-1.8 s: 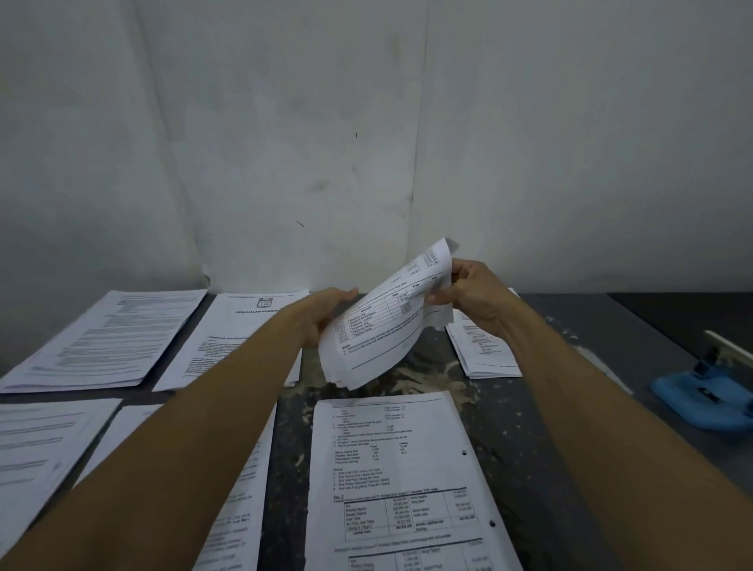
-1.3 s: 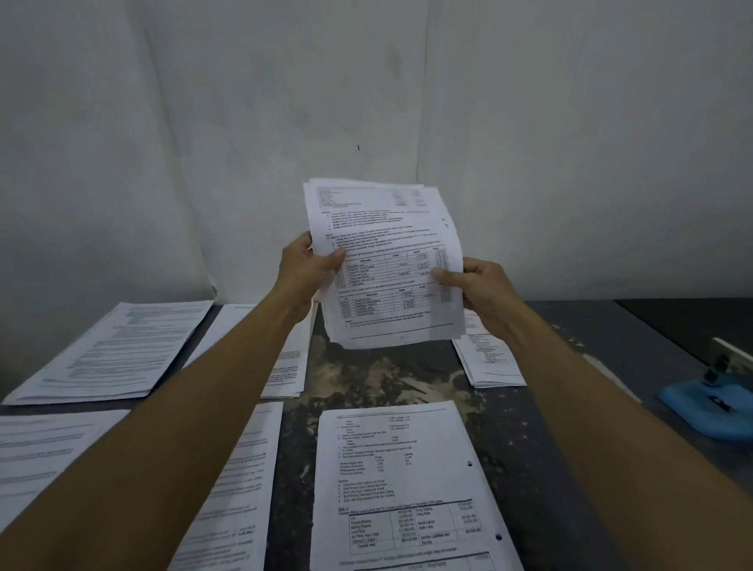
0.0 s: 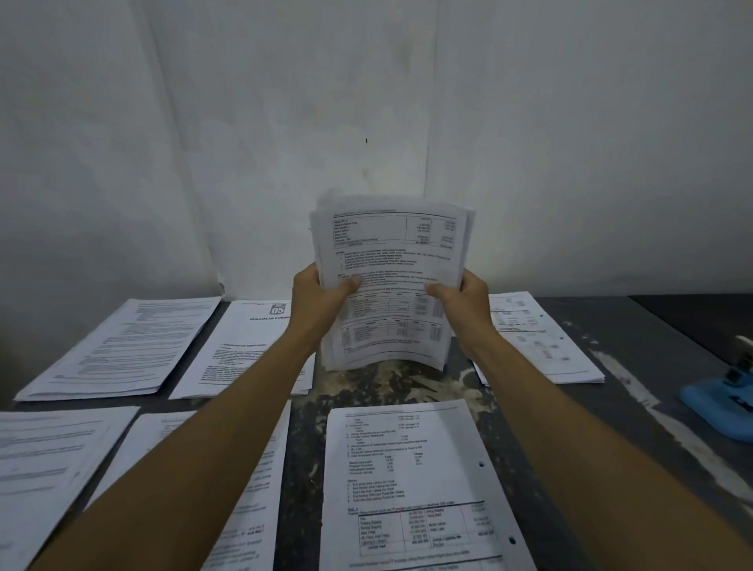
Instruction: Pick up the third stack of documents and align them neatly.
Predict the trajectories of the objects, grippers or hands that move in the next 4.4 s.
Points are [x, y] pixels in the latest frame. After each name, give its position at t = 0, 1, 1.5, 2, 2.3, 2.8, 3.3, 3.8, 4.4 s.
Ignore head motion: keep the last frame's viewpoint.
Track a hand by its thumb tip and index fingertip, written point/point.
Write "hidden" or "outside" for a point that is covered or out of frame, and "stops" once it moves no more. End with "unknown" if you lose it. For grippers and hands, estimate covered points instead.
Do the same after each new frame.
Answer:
left hand: [360, 277]/[350, 261] [363, 270]/[353, 252] [372, 275]/[362, 256] stops

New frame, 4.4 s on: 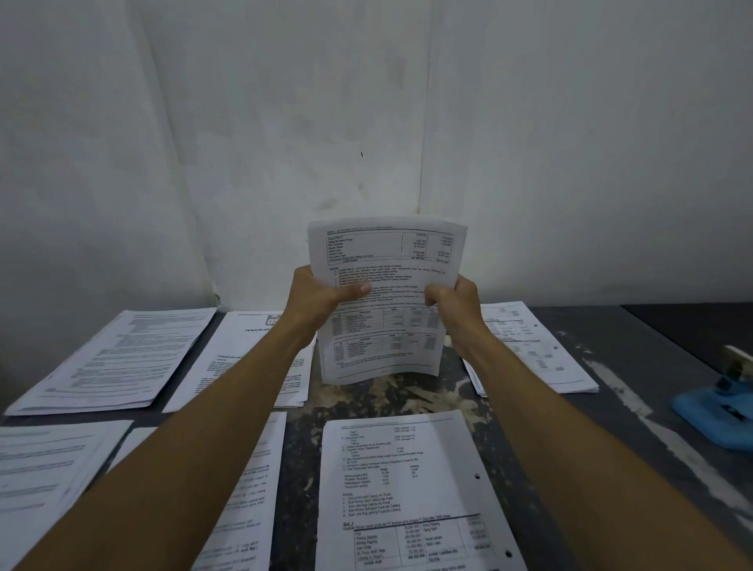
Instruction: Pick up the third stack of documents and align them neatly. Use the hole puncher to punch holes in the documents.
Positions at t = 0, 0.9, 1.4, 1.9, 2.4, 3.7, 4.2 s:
paper stack with printed tables: [384, 300] [385, 285] [454, 300] [563, 327] [633, 367] [708, 420] [709, 430]
blue hole puncher: [720, 410] [720, 410] [720, 410] [720, 410] [720, 410] outside outside
left hand: [371, 285]/[358, 265] [367, 271]/[357, 259] [417, 279]/[416, 274] [521, 304]/[517, 297] [591, 339]/[583, 332] [657, 400]/[639, 386] [655, 408]/[652, 397]
right hand: [427, 297]/[423, 279] [429, 282]/[430, 273] [498, 293]/[496, 285] [633, 315]/[626, 312] [738, 335]/[730, 326] [749, 355]/[727, 368] [746, 352]/[729, 377]

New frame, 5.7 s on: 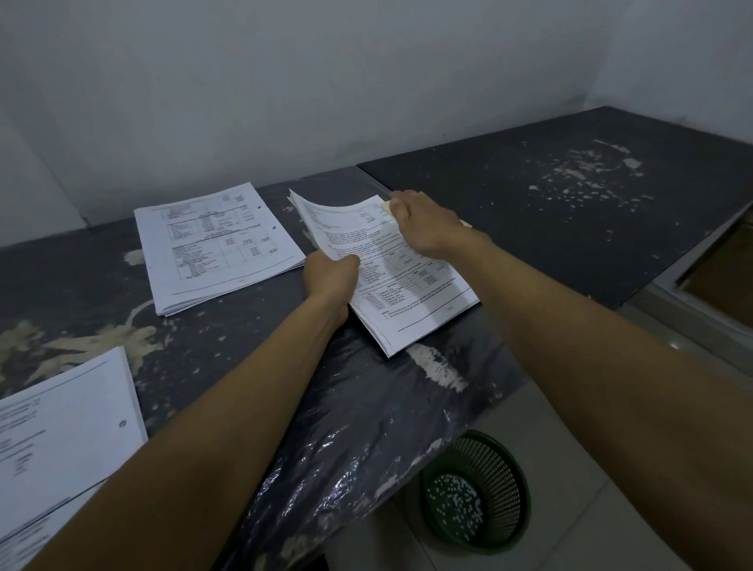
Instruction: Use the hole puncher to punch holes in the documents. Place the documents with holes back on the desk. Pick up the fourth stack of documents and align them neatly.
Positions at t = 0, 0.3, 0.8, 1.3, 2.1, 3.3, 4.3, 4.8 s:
paper stack with printed tables: [386, 268] [382, 270] [378, 274] [388, 271] [361, 271] outside outside outside
blue hole puncher: [445, 235] [441, 237] [453, 230] [440, 228] [434, 235] [371, 259] stops
left hand: [354, 264]/[356, 251] [352, 263]/[354, 249] [353, 265]/[354, 251] [354, 262]/[352, 253] [321, 260]/[319, 244] outside outside outside
right hand: [396, 204]/[392, 203] [397, 216]/[395, 211] [392, 219]/[393, 200] [390, 179]/[393, 193] [387, 179]/[391, 179] [62, 272]/[61, 270] outside outside

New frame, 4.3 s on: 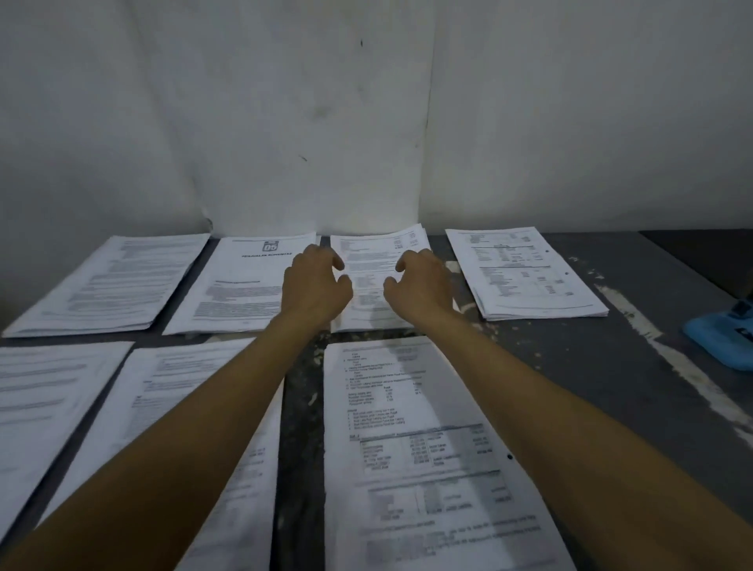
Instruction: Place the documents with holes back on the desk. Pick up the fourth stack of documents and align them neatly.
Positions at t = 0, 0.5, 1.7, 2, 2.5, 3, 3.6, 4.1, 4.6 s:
paper stack with dense text: [159, 406] [159, 406] [174, 473] [172, 473] [129, 401] [96, 349] [132, 343] [160, 310] [413, 276]
left hand: [347, 273]/[341, 262] [212, 376]/[209, 372] [167, 459]/[99, 417] [166, 465]/[114, 417] [63, 384]/[60, 355] [1, 336]/[3, 310] [40, 346]/[37, 312] [75, 291]/[81, 269] [346, 228]/[345, 210]
right hand: [391, 278]/[399, 271] [307, 348]/[314, 347] [232, 459]/[245, 417] [235, 451]/[248, 421] [215, 378]/[221, 342] [213, 322]/[210, 302] [236, 330]/[234, 315] [281, 295]/[266, 300] [492, 252]/[477, 252]

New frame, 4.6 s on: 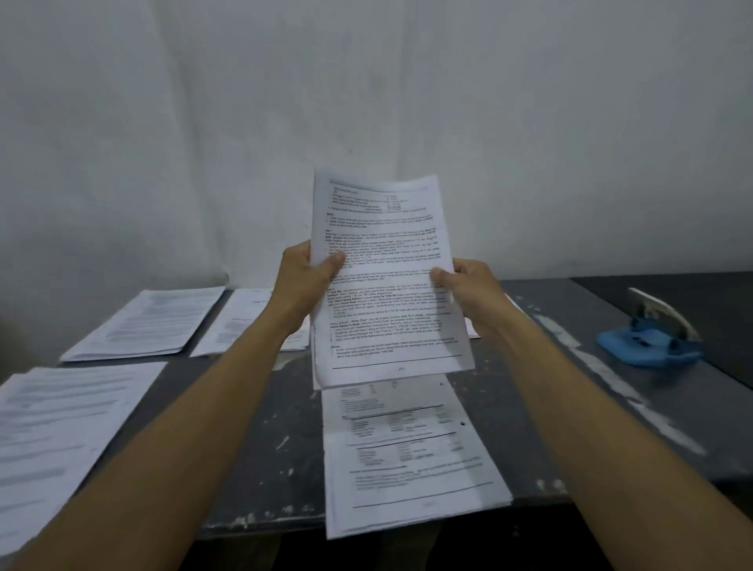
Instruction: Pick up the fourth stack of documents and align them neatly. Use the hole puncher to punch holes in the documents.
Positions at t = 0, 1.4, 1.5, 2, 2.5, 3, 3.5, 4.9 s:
paper stack with dense text: [385, 280] [591, 351] [597, 353] [612, 355] [613, 357] [612, 358] stops
blue hole puncher: [649, 338] [672, 328] [674, 328] [677, 324] [674, 328] [671, 329] [681, 333] [673, 331]
left hand: [344, 254]/[343, 245] [552, 327]/[556, 318] [556, 329]/[561, 321] [571, 336]/[570, 330] stops
right hand: [434, 268]/[427, 270] [645, 285]/[635, 291] [648, 290]/[640, 301] [644, 299]/[631, 301] [642, 302]/[629, 304] [635, 294]/[632, 314] [630, 302]/[620, 308] [630, 287]/[629, 297]

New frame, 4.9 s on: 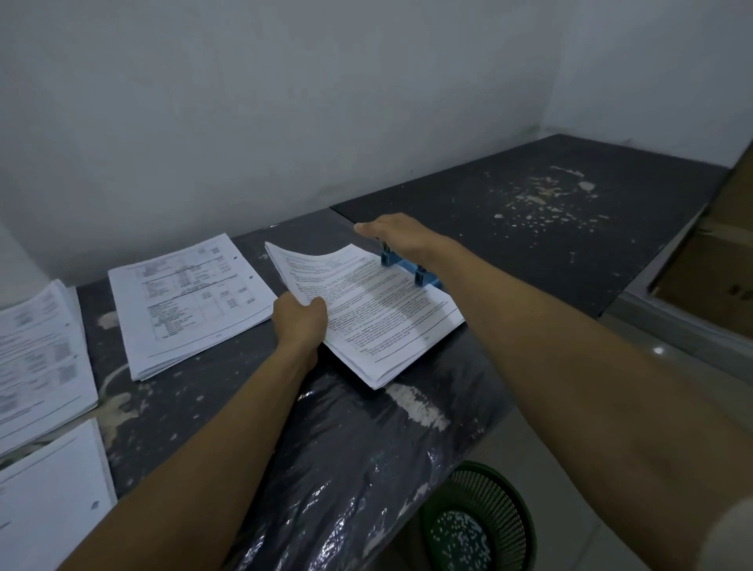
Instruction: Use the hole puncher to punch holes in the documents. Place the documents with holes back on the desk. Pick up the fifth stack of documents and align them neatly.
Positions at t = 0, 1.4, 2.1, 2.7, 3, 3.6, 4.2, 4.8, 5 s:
paper stack with dense text: [367, 311] [74, 340] outside outside outside outside stops
blue hole puncher: [409, 267] [397, 280] [397, 280] hidden hidden hidden hidden hidden hidden
left hand: [315, 304]/[316, 292] outside unknown
right hand: [357, 226]/[365, 234] [145, 275]/[158, 272] outside outside outside outside outside outside outside

